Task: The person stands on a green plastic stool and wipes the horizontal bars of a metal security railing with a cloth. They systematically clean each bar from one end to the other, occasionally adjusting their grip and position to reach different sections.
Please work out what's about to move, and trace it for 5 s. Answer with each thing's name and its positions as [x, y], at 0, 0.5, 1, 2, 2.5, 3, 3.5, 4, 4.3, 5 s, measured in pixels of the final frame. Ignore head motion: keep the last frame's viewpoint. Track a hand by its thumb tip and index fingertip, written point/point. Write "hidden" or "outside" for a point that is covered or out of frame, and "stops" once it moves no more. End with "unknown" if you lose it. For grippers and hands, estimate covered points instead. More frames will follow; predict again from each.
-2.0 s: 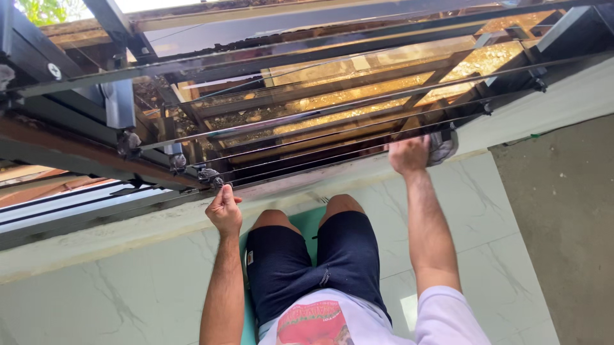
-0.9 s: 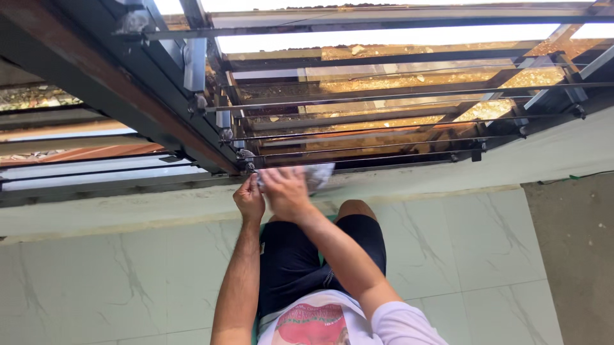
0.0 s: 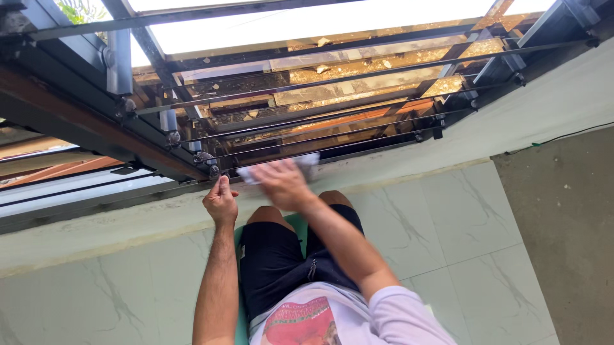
grey cleaning cloth: [293, 168] [423, 153] [284, 161] [270, 152] [429, 122] [274, 149] [315, 143] [311, 143] [273, 153] [406, 134]
left hand: [224, 178]/[225, 174] [222, 174]/[227, 176] [213, 173]/[207, 167] [207, 168]/[208, 162] [211, 164]/[210, 157] [215, 168]/[213, 159] [216, 166]/[214, 158] [213, 164]/[213, 157] [208, 165]/[207, 157] [217, 169]/[219, 163]
right hand: [266, 185]/[261, 171] [428, 152]/[424, 145] [235, 171]/[236, 160] [203, 163]/[211, 160] [352, 118]/[359, 113] [209, 161]/[220, 163] [256, 147]/[263, 143] [256, 148]/[255, 152] [211, 166]/[220, 165] [333, 142]/[335, 144]

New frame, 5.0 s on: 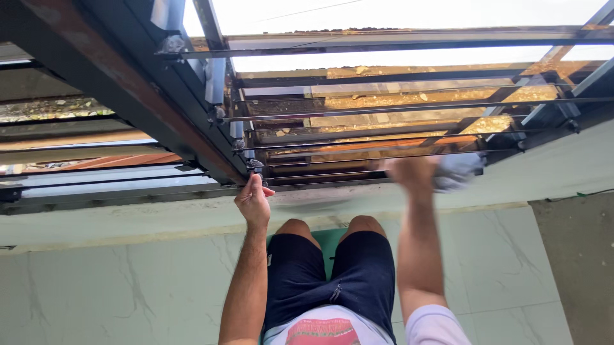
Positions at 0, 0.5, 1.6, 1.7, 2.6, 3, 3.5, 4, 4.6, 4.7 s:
grey cleaning cloth: [454, 171] [326, 179] [321, 179] [323, 178] [413, 171] [370, 175] [365, 174] [487, 166] [328, 170] [326, 171]
right hand: [374, 167]/[376, 169] [266, 185]/[269, 169] [267, 193]/[264, 172] [263, 194]/[261, 171] [350, 167]/[347, 169] [326, 179]/[325, 181] [317, 177]/[310, 175] [413, 157]/[421, 148] [265, 172]/[270, 171] [266, 172]/[269, 169]

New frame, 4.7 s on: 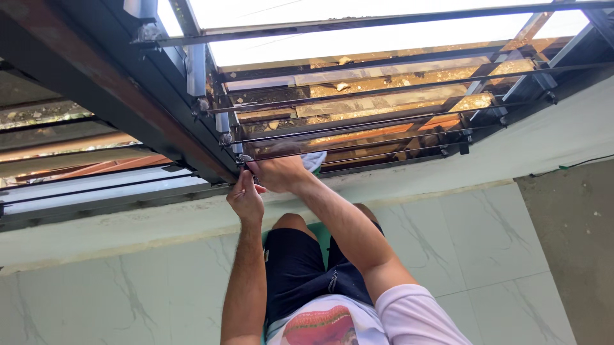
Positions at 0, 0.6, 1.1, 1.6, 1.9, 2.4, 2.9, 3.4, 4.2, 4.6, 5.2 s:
grey cleaning cloth: [312, 161] [457, 152] [403, 158] [329, 163] [395, 154] [329, 160] [311, 155] [346, 149] [319, 152] [451, 141] [474, 143]
left hand: [248, 174]/[249, 167] [252, 178]/[253, 173] [251, 174]/[252, 170] [253, 174]/[256, 173] [249, 175]/[249, 168] [257, 169]/[256, 163] [246, 176]/[244, 167] outside [242, 164]/[244, 162] [239, 172]/[240, 168] [240, 170]/[243, 167]
right hand: [253, 167]/[256, 164] [392, 148]/[394, 151] [362, 166]/[355, 166] [283, 181]/[286, 177] [345, 161]/[331, 158] [270, 170]/[279, 162] [249, 165]/[257, 162] [308, 163]/[304, 155] [273, 157]/[276, 158] [390, 139]/[394, 142] [421, 131]/[420, 136]

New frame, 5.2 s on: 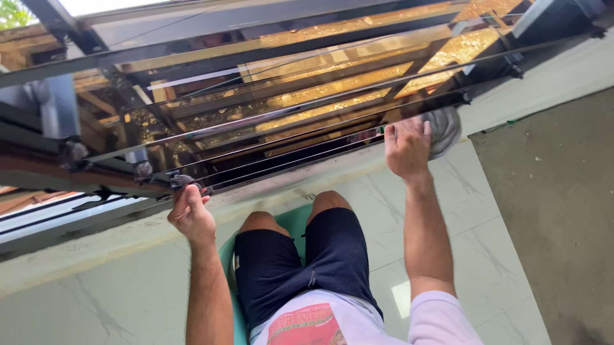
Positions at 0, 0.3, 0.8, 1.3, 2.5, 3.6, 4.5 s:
grey cleaning cloth: [439, 131] [285, 165] [256, 162] [426, 124] [405, 136] [263, 160] [432, 126]
left hand: [193, 187]/[196, 183] [194, 186]/[199, 184] [195, 185]/[198, 179] [196, 184]/[202, 182] [195, 184]/[199, 179] [197, 182]/[203, 181] [202, 182]/[212, 184]
right hand: [385, 123]/[384, 127] [237, 189]/[232, 173] [189, 178]/[192, 178] [367, 122]/[372, 120] [336, 140]/[338, 141] [193, 183]/[201, 179] [364, 125]/[374, 127]

